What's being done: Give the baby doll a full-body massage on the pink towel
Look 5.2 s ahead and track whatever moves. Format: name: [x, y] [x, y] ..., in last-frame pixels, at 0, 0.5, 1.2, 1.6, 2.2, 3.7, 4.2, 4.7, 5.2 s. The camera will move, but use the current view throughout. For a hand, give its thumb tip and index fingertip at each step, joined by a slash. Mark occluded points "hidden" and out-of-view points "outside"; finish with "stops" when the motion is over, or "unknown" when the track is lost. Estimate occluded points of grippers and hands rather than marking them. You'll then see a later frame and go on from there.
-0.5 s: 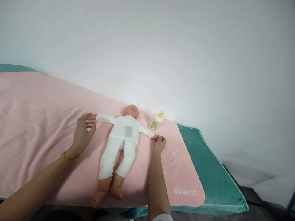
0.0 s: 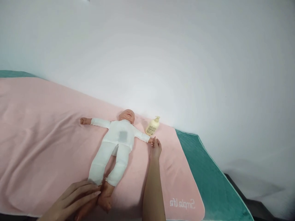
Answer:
left hand: [85, 217]/[97, 196] [75, 201]/[82, 186] [108, 138]/[108, 132] [92, 161]/[97, 151] [79, 202]/[88, 189] [83, 175]/[87, 164] [77, 199]/[84, 186] [90, 162]/[92, 153] [106, 138]/[106, 132]
right hand: [156, 137]/[155, 139] [150, 136]/[152, 133] [127, 141]/[125, 134] [150, 136]/[152, 135] [156, 138]/[152, 142] [153, 138]/[152, 139] [155, 139]/[152, 143] [137, 140]/[141, 135] [129, 143]/[127, 136]

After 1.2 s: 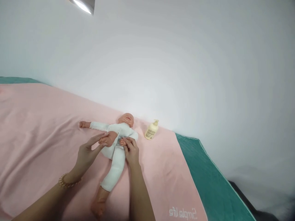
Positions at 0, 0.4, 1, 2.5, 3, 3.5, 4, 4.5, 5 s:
left hand: [106, 141]/[106, 135] [88, 165]/[94, 154] [73, 209]/[83, 195] [79, 178]/[84, 168] [71, 205]/[79, 191] [86, 165]/[89, 156] [104, 141]/[104, 135] [81, 183]/[86, 172] [74, 208]/[81, 191]
right hand: [126, 145]/[123, 137] [149, 139]/[151, 138] [155, 141]/[150, 146] [152, 142]/[151, 142] [154, 142]/[151, 147] [136, 144]/[139, 138] [127, 147]/[125, 139] [151, 142]/[151, 142] [154, 144]/[151, 145]

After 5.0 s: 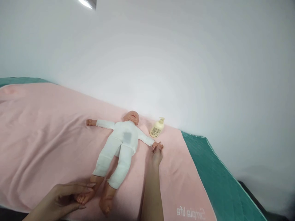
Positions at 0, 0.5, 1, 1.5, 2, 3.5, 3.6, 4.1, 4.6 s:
left hand: [84, 203]/[90, 188] [95, 167]/[99, 158] [112, 143]/[113, 137] [83, 186]/[87, 176] [82, 203]/[90, 191] [87, 190]/[94, 179] [85, 197]/[94, 185] [84, 191]/[94, 181] [110, 145]/[112, 138]
right hand: [160, 142]/[156, 144] [144, 140]/[148, 135] [132, 142]/[130, 135] [157, 140]/[157, 141] [159, 141]/[156, 146] [158, 140]/[158, 141] [158, 140]/[157, 142] [157, 140]/[158, 139] [130, 143]/[126, 135]

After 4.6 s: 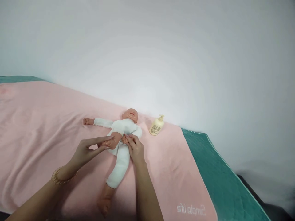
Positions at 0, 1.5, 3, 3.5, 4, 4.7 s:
left hand: [107, 145]/[109, 137] [88, 171]/[91, 162] [69, 195]/[76, 168] [88, 123]/[88, 123] unknown
right hand: [128, 141]/[125, 133] [141, 137]/[143, 131] [148, 163]/[152, 156] [96, 220]/[109, 194] [110, 203]/[114, 188] [132, 152]/[135, 141]

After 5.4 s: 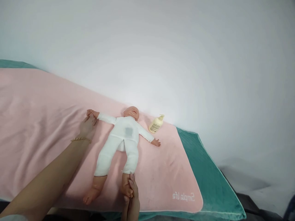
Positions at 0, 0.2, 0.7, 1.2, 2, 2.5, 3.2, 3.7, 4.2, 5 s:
left hand: [94, 113]/[97, 116] [94, 114]/[94, 116] [112, 120]/[110, 115] [122, 131]/[124, 128] [92, 116]/[92, 117] [100, 114]/[101, 113] [121, 129]/[122, 125] unknown
right hand: [127, 191]/[131, 177] [126, 191]/[130, 177] [136, 170]/[138, 159] [137, 152]/[138, 143] [128, 192]/[130, 178] [132, 184]/[134, 171] [138, 149]/[141, 140] [133, 186]/[137, 170] [130, 189]/[135, 174] [137, 153]/[138, 143]

